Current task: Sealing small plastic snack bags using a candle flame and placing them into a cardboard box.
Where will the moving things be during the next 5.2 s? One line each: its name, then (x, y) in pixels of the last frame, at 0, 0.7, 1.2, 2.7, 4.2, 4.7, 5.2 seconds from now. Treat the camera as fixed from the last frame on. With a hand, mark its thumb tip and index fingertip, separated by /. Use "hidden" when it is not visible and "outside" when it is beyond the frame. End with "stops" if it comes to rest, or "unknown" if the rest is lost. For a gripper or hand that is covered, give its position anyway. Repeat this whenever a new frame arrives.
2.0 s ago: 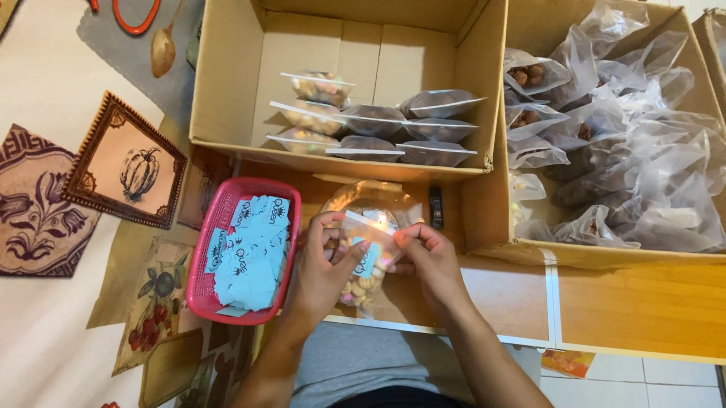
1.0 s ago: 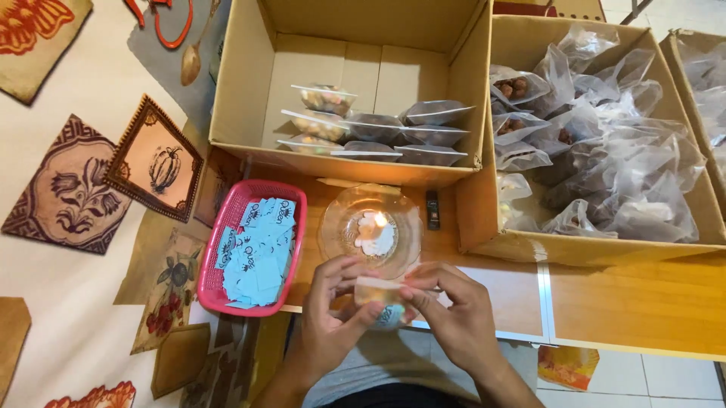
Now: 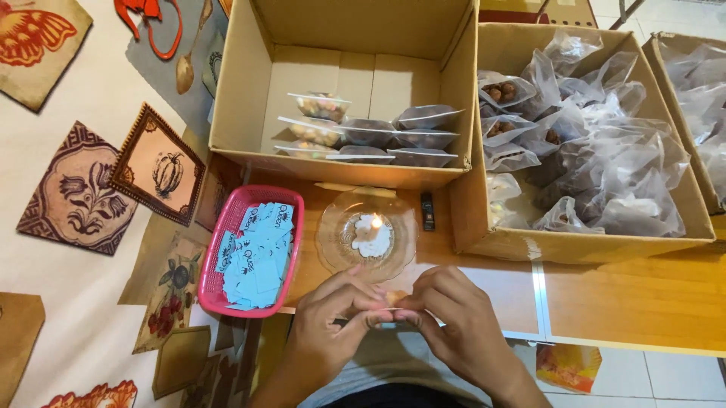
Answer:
clear bag of colorful snacks with blue label: (394, 308) (397, 304) (392, 301) (386, 262) (390, 254) (394, 252) (377, 267)
left hand: (389, 314)/(384, 315) (401, 316)/(409, 273) (382, 300)/(363, 253) (349, 243)/(335, 217) (349, 235)/(334, 208) (351, 231)/(335, 202) (332, 250)/(316, 221)
right hand: (397, 312)/(402, 307) (409, 308)/(409, 303) (423, 303)/(431, 297) (396, 219)/(397, 229) (399, 213)/(397, 217) (405, 212)/(403, 216) (385, 223)/(383, 230)

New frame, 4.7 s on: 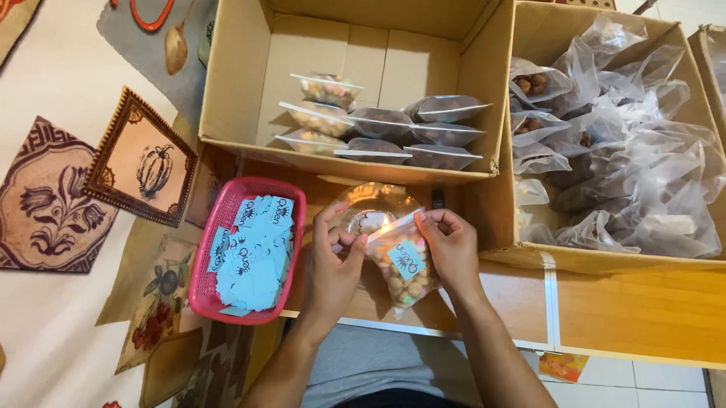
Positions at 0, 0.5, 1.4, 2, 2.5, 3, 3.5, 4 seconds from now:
clear bag of colorful snacks with blue label: (405, 262) (387, 278) (401, 333) (409, 344) (414, 341) (412, 332) (377, 304) (379, 271)
left hand: (360, 238)/(343, 205) (338, 260)/(320, 226) (398, 324)/(406, 310) (403, 337)/(410, 332) (405, 333)/(401, 332) (388, 320)/(387, 321) (358, 262)/(359, 265) (378, 271)/(361, 234)
right hand: (418, 215)/(414, 219) (396, 228)/(393, 235) (400, 323)/(399, 303) (438, 326)/(424, 326) (456, 321)/(436, 318) (453, 302)/(442, 301) (400, 268)/(395, 280) (398, 233)/(394, 241)

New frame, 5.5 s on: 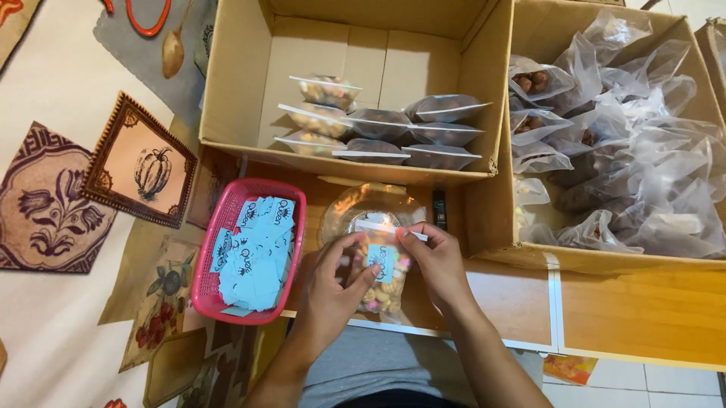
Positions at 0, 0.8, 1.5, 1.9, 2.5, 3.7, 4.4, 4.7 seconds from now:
clear bag of colorful snacks with blue label: (381, 270) (390, 320) (404, 318) (402, 348) (348, 315) (256, 106) (265, 132) (252, 125)
left hand: (376, 269)/(366, 237) (396, 296)/(394, 295) (377, 296)/(377, 304) (424, 348)/(406, 320) (343, 308)/(339, 333) (213, 66)/(226, 83) (212, 122)/(230, 119) (328, 119)/(324, 135)
right hand: (399, 230)/(399, 239) (413, 296)/(406, 297) (441, 299)/(431, 297) (421, 350)/(402, 346) (417, 243)/(391, 247) (357, 322)/(349, 329) (363, 328)/(352, 331) (406, 323)/(403, 340)

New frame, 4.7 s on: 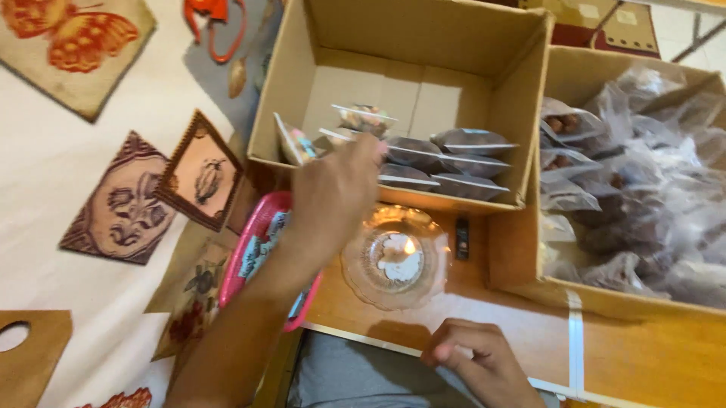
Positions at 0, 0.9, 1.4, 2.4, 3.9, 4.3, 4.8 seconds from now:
clear bag of colorful snacks: (554, 257) (554, 257) (559, 271) outside (457, 381) (449, 361) (452, 370)
left hand: (378, 148)/(371, 162) (566, 250)/(563, 260) (557, 244)/(555, 257) outside outside/(464, 364) outside/(448, 363) outside/(453, 352)
right hand: (435, 348)/(429, 365) (577, 363)/(552, 369) (575, 364)/(551, 370) (676, 368)/(687, 348) outside/(499, 351) (526, 401)/(522, 396) (513, 398)/(513, 395)

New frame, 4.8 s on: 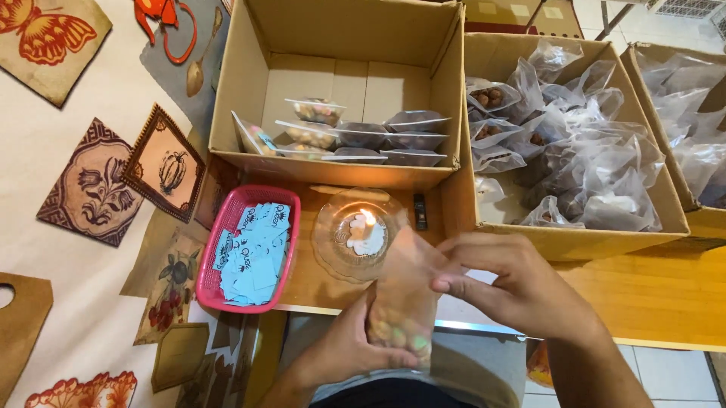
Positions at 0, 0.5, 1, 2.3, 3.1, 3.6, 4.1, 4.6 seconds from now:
clear bag of colorful snacks: (405, 301) (402, 297) (397, 292) (411, 305) (352, 302) (281, 309) (266, 294) (289, 299)
left hand: (417, 365)/(409, 293) (398, 344)/(405, 308) (403, 318)/(411, 320) (415, 334)/(411, 316) (374, 345)/(373, 312) (296, 344)/(300, 321) (278, 326)/(289, 308) (296, 332)/(306, 310)
right hand: (435, 285)/(440, 290) (434, 293)/(438, 289) (432, 288)/(433, 281) (432, 289)/(416, 281) (384, 249)/(368, 255) (281, 231)/(254, 220) (269, 215)/(263, 213) (272, 222)/(273, 228)

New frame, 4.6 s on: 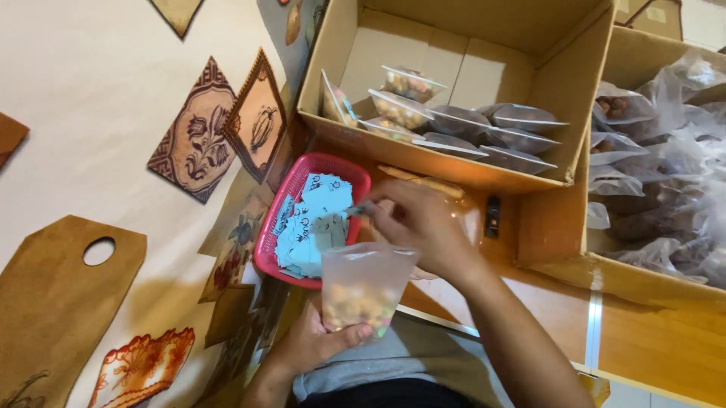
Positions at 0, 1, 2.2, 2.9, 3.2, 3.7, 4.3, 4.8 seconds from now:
clear bag of colorful snacks: (364, 290) (517, 325) (491, 317) (502, 327) (488, 329) (495, 325) (512, 311) (506, 323)
small blue paper label: (353, 211) (541, 328) (499, 341) (482, 360) (470, 363) (483, 361) (502, 343) (501, 353)
left hand: (372, 330)/(380, 306) (519, 369)/(512, 332) (484, 323)/(488, 307) (488, 362)/(493, 336) (480, 358)/(488, 346) (496, 330)/(487, 343) (489, 295)/(489, 301) (480, 293)/(483, 283)
right hand: (366, 206)/(362, 212) (575, 330)/(563, 325) (507, 326)/(525, 329) (557, 306)/(551, 300) (576, 307)/(557, 273) (530, 307)/(525, 314) (553, 304)/(548, 298) (545, 307)/(543, 296)

